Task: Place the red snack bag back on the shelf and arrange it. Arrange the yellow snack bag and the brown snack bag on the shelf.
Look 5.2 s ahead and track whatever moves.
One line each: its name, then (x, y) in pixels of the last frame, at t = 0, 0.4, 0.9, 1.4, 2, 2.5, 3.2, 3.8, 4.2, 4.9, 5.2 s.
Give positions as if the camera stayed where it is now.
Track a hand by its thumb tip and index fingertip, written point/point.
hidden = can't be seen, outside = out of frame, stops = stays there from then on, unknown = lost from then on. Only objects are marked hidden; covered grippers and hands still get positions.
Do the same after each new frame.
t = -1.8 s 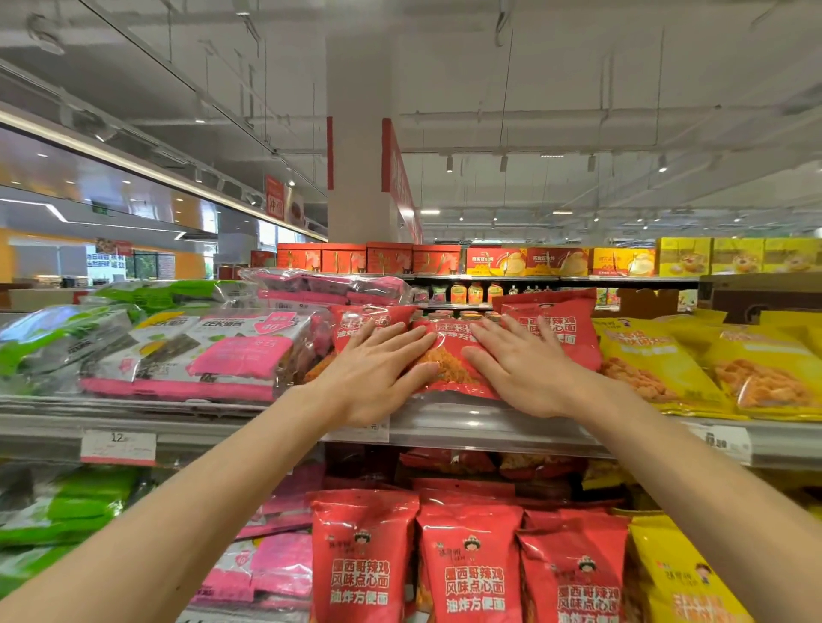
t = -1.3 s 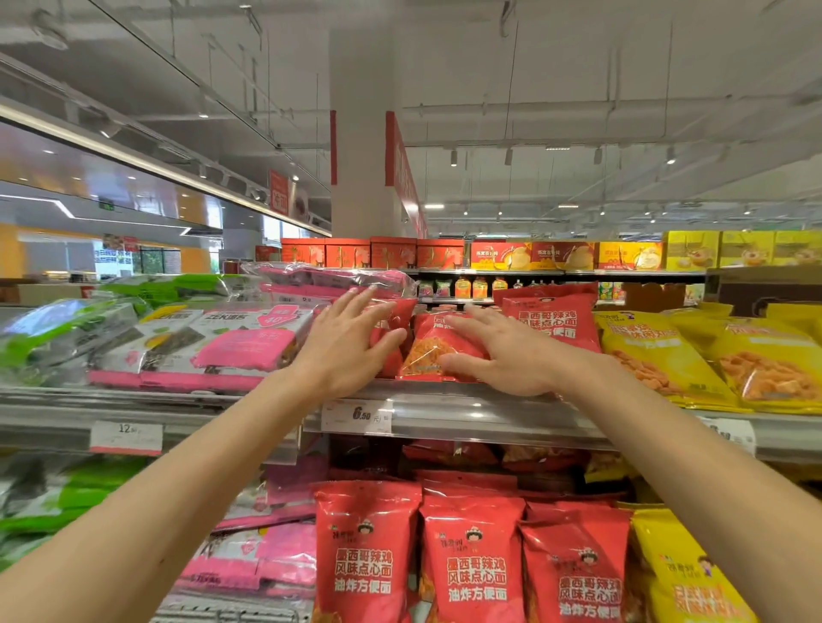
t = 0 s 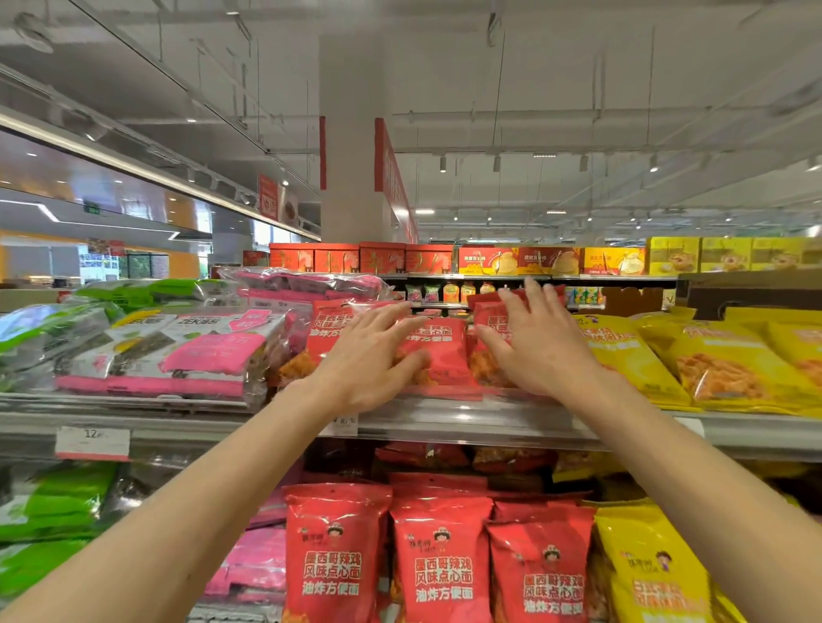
red noodle snack bag: (430, 353) (430, 354) (427, 353) (431, 353) (430, 353) (403, 349) (403, 349) (403, 349) (403, 349) hidden hidden
left hand: (428, 347)/(428, 309) (450, 359)/(440, 323) (447, 356)/(435, 323) (440, 354)/(431, 320) (450, 361)/(438, 335) (498, 456)/(487, 413) outside/(574, 545) outside/(673, 569) (731, 612)/(706, 572) outside outside
right hand: (478, 325)/(504, 282) (489, 352)/(511, 307) (522, 342)/(500, 309) (485, 347)/(493, 315) (505, 365)/(520, 324) (575, 477)/(574, 412) outside/(658, 561) outside/(781, 567) outside/(789, 560) outside outside

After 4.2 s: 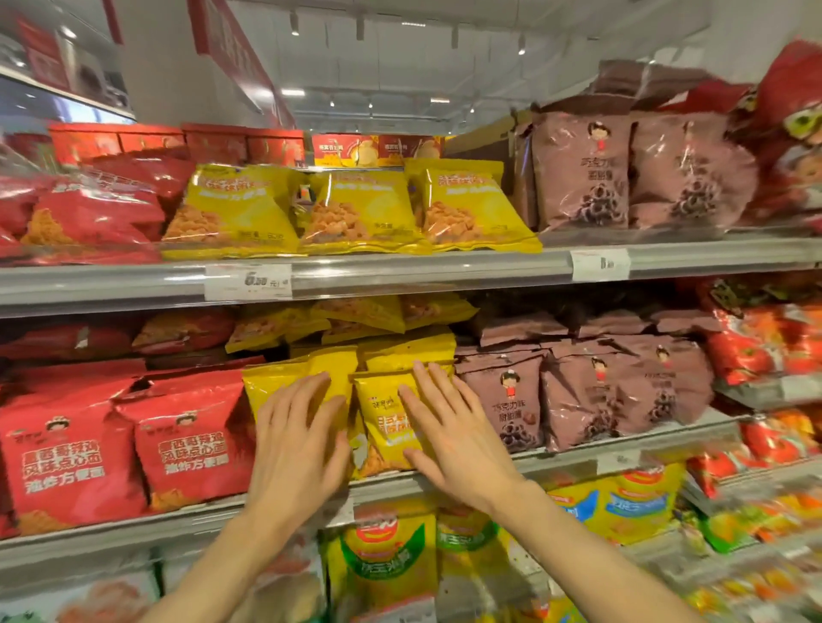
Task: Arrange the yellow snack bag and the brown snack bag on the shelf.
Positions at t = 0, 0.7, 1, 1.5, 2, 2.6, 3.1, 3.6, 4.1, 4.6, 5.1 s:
left hand: (340, 433)/(336, 406) (521, 437)/(513, 385) (507, 434)/(498, 369) (504, 425)/(489, 371) (517, 418)/(501, 364) (586, 421)/(581, 371) (585, 418)/(575, 365) (589, 420)/(578, 368) (575, 487)/(547, 448) (423, 596)/(392, 571) (384, 561)/(343, 530)
right hand: (407, 449)/(406, 384) (574, 422)/(568, 365) (563, 426)/(560, 361) (553, 425)/(553, 360) (548, 430)/(546, 366) (637, 405)/(649, 351) (618, 411)/(626, 352) (623, 413)/(639, 353) (616, 474)/(622, 421) (496, 577)/(490, 538) (427, 540)/(424, 545)

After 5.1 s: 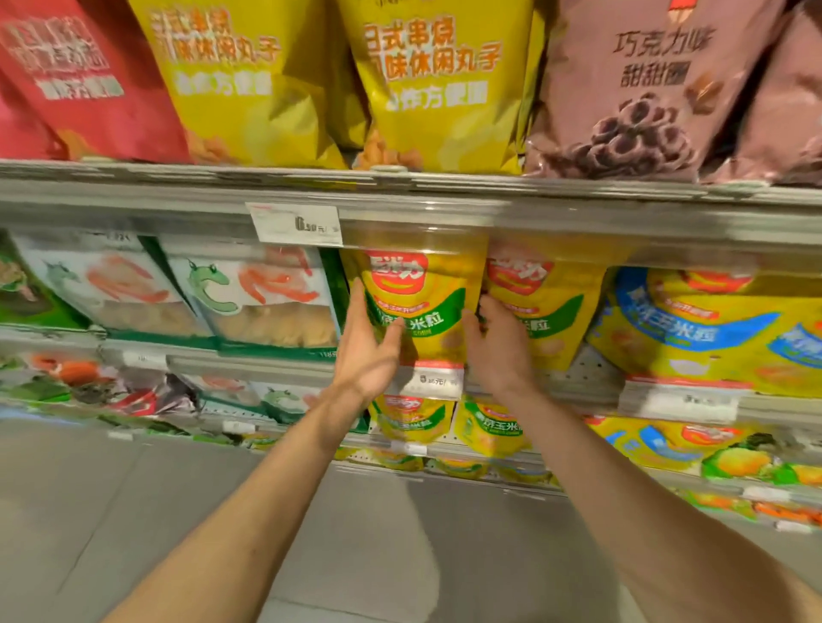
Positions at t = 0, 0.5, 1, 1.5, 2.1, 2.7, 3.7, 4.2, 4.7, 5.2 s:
yellow and blue corn pouch: (681, 321) (681, 321) (681, 321) (681, 321) (681, 321) (681, 321) (679, 317) (652, 321) (647, 321) (649, 327)
left hand: (404, 316)/(361, 272) (382, 337)/(356, 283) (396, 355)/(371, 325) (451, 359)/(461, 291) (443, 362)/(452, 293) (541, 385)/(559, 318) (568, 398)/(582, 327) (557, 393)/(572, 326) (555, 400)/(568, 331) (572, 403)/(576, 334)
right hand: (466, 309)/(462, 315) (469, 308)/(463, 324) (510, 331)/(517, 318) (549, 314)/(587, 275) (565, 306)/(562, 294) (665, 335)/(696, 309) (740, 316)/(729, 309) (726, 317)/(714, 317) (716, 308)/(699, 303) (723, 321)/(739, 305)

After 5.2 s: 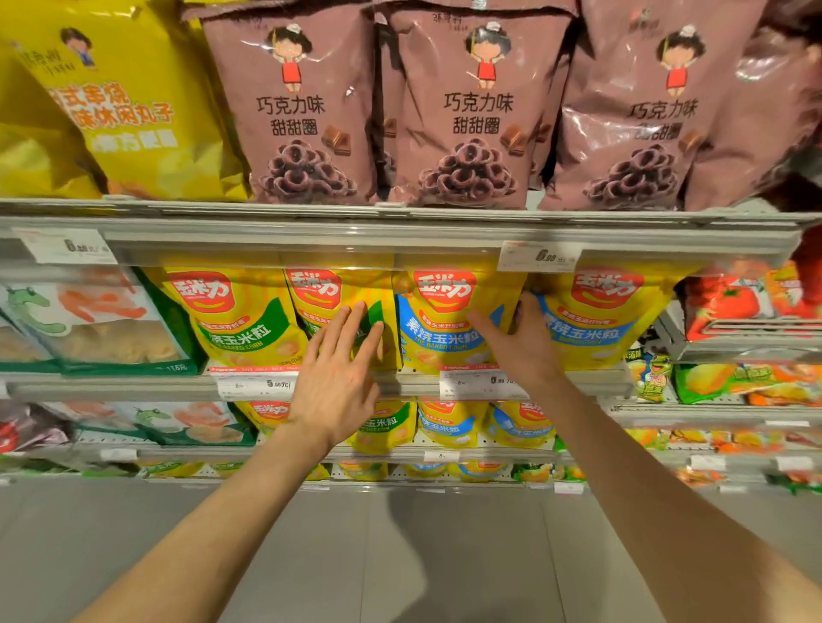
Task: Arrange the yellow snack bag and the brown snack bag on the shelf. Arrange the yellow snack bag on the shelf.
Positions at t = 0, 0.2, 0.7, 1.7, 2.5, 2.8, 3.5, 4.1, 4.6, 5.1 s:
yellow and blue corn pouch: (593, 315) (593, 315) (593, 315) (565, 320) (562, 330) stops
yellow and green corn pouch: (383, 424) (383, 424) (383, 424) (383, 424) (383, 424) (383, 424) (383, 424) (383, 424) (374, 414) (369, 407)
left hand: (369, 389)/(371, 330) (400, 382)/(389, 329) (509, 365)/(512, 319) (498, 369)/(510, 311) (519, 463)/(462, 408) (372, 497)/(345, 440) (329, 565)/(317, 527) (324, 472)/(311, 451) (375, 447)/(350, 416) (377, 434)/(333, 404)
right hand: (468, 311)/(492, 297) (492, 334)/(519, 305) (630, 329)/(674, 302) (607, 307)/(604, 291) (680, 436)/(679, 394) (583, 503)/(602, 463) (438, 568)/(459, 537) (403, 469)/(415, 449) (397, 431)/(419, 409) (400, 422)/(410, 399)

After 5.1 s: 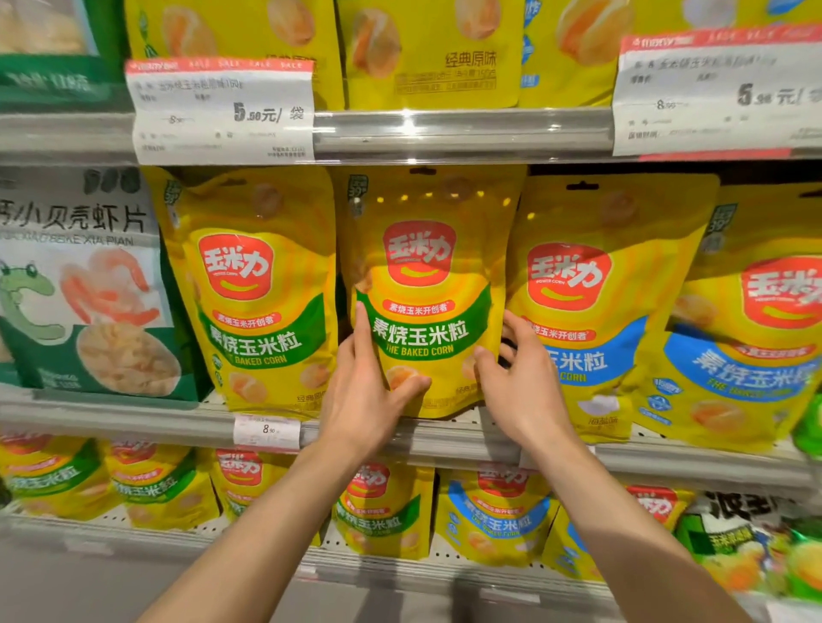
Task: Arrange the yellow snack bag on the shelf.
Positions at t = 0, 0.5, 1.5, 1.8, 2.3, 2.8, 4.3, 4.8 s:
left hand: (430, 375)/(355, 297) (422, 389)/(348, 313) (476, 373)/(482, 297) (449, 374)/(461, 295) (471, 375)/(474, 296) (606, 401)/(617, 320) (593, 365)/(618, 295) (631, 348)/(610, 265)
right hand: (479, 347)/(497, 310) (464, 376)/(501, 315) (584, 341)/(628, 314) (591, 340)/(596, 321) (590, 346)/(610, 320) (815, 376)/outside (806, 320)/(773, 315) (766, 353)/outside

